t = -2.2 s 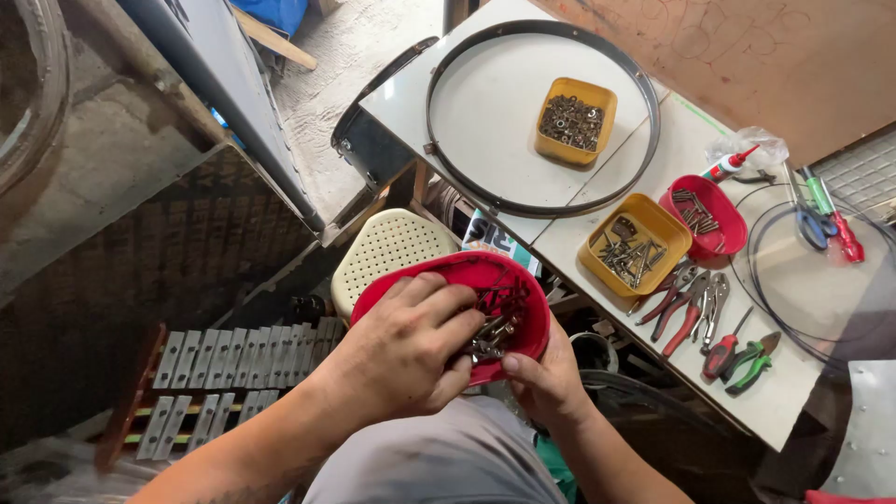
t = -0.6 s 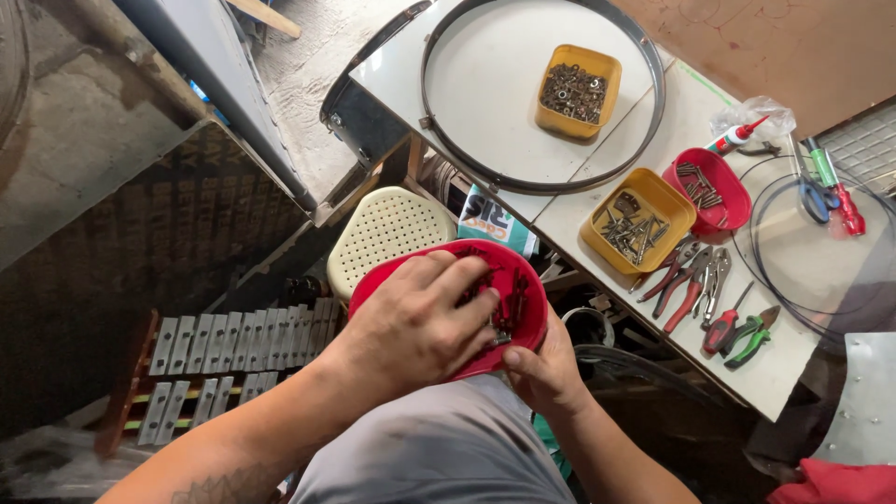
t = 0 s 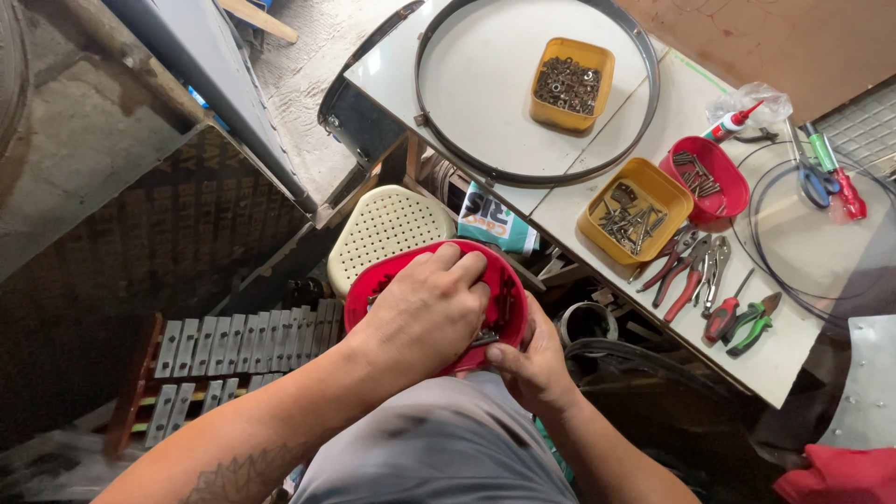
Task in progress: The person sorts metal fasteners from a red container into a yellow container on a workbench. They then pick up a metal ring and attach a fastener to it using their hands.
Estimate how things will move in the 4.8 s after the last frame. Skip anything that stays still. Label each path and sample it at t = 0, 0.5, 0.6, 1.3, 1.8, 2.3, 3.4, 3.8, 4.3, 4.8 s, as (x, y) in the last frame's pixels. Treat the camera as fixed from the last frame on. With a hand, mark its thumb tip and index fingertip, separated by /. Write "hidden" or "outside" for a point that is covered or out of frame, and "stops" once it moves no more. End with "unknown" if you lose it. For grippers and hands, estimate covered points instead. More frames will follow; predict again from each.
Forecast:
red oval container of long bolts: (440, 307) (440, 313) (442, 313) (484, 314) (518, 300) (594, 291) (714, 303) (662, 253) (615, 224) (613, 225)
yellow container of screws and metal parts: (634, 213) (634, 213) (634, 213) (634, 213) (634, 213) (634, 213) (588, 88) (504, 53) stops
left hand: (483, 301)/(469, 301) (480, 308)/(468, 306) (480, 310)/(473, 301) (410, 315)/(418, 274) (472, 300)/(473, 286) (569, 287)/(566, 277) (536, 104)/(541, 111) (471, 71)/(471, 76) (487, 77)/(482, 62) (603, 231)/(614, 207)
right hand: (484, 348)/(497, 296) (482, 353)/(494, 296) (484, 351)/(494, 296) (535, 361)/(527, 299) (589, 316)/(573, 302) (625, 310)/(623, 295) (726, 337)/(729, 328) (683, 276)/(693, 267) (637, 242)/(647, 244) (654, 259)/(660, 266)

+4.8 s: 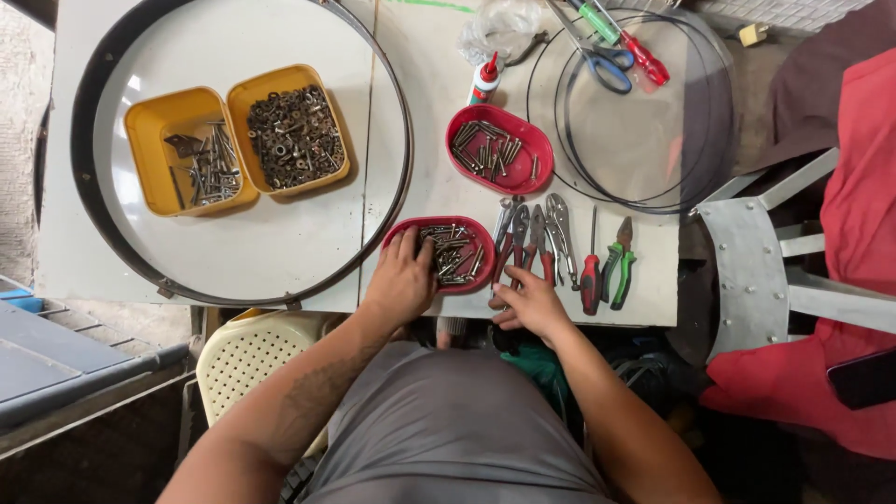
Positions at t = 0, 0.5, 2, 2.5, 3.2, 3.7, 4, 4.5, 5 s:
left hand: (434, 278)/(429, 241) (440, 270)/(452, 255) (452, 277)/(451, 239) (445, 275)/(449, 238) (442, 257)/(451, 228) (440, 273)/(452, 228) (444, 269)/(448, 231) (443, 249)/(450, 227) (437, 238)/(447, 228)
right hand: (494, 286)/(509, 269) (542, 327)/(543, 315) (502, 312)/(486, 269) (501, 314)/(486, 271) stops

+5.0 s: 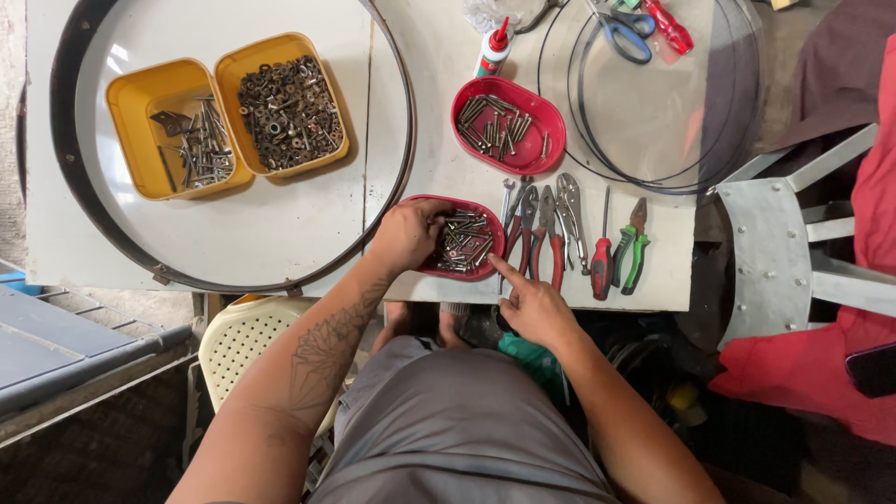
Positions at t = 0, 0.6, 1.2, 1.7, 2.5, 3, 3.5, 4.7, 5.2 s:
small metal bolt: hidden hidden hidden (471, 247) (462, 260) (496, 272) (502, 280) (502, 276) (493, 266)
left hand: (439, 222)/(451, 211) (436, 241)/(447, 211) (428, 232)/(439, 205) (433, 241)/(444, 206) (461, 273)/(461, 265) (457, 239)/(467, 217) (451, 259)/(454, 244) (450, 260)/(453, 237) (477, 272)/(486, 255)
right hand: (504, 307)/(492, 261) (446, 262)/(451, 262) (454, 256)/(452, 246) (479, 241)/(473, 247) (466, 266)/(464, 255) (493, 277)/(487, 264) (488, 277)/(485, 265) (489, 277)/(486, 266) (496, 270)/(493, 258)

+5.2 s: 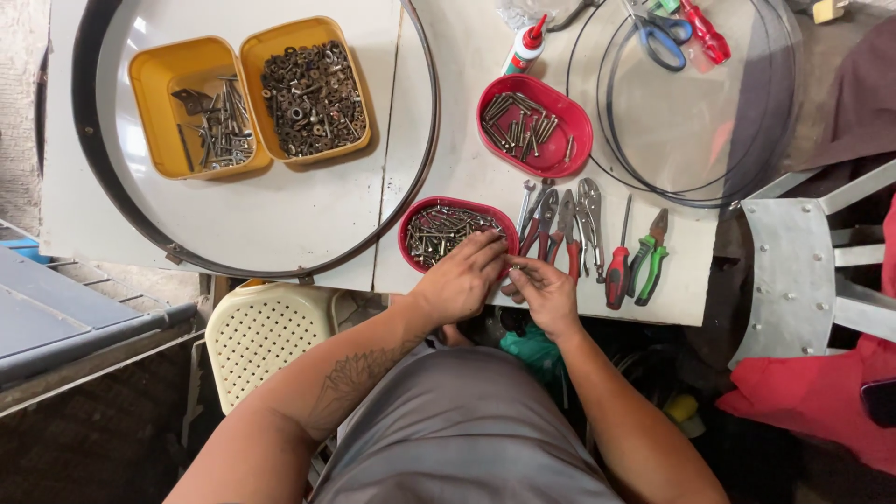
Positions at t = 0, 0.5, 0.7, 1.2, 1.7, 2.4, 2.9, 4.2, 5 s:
left hand: (495, 274)/(504, 257) (484, 269)/(475, 240) (489, 269)/(486, 246) (456, 249)/(445, 243) (447, 219)/(444, 224) (444, 221)/(437, 230) (452, 229)/(453, 222) (412, 258)/(398, 280) (334, 164)/(345, 181)
right hand: (512, 272)/(509, 259) (512, 269)/(509, 256) (514, 269)/(511, 258) (513, 268)/(510, 257) (514, 270)/(511, 259) (513, 273)/(511, 262) (510, 260)/(506, 252) (497, 263)/(507, 281) (467, 253)/(483, 275)

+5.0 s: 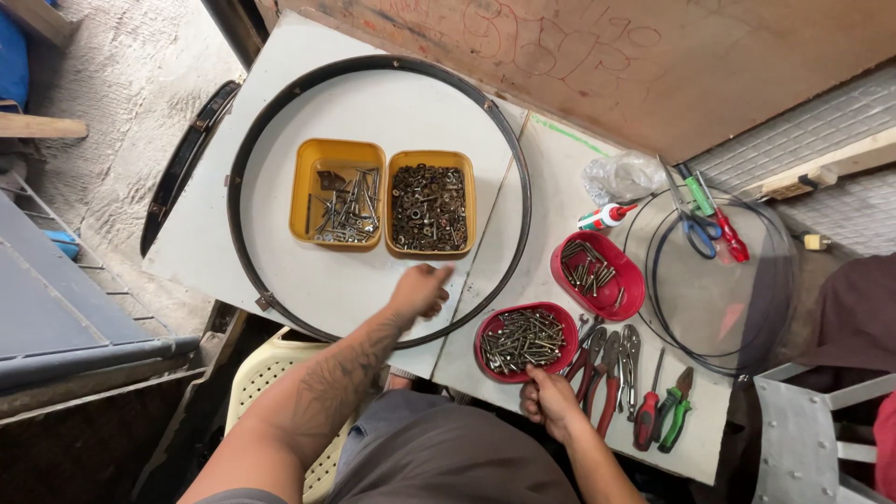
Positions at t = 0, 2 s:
yellow container of nuts and washers: (430, 204) (447, 197)
right hand: (527, 364)/(540, 389) (478, 233)/(475, 216)

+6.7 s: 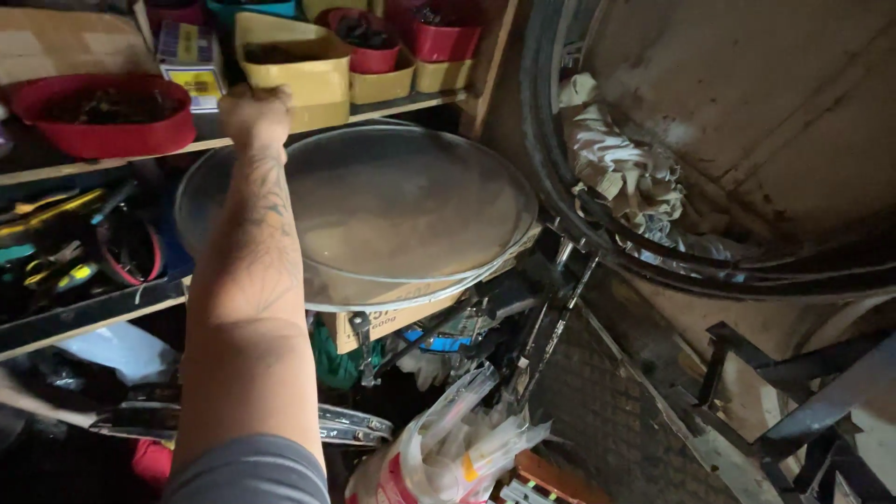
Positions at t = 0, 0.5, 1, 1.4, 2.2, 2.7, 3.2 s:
left hand: (284, 86)/(269, 93) (311, 90)/(288, 63) outside outside unknown

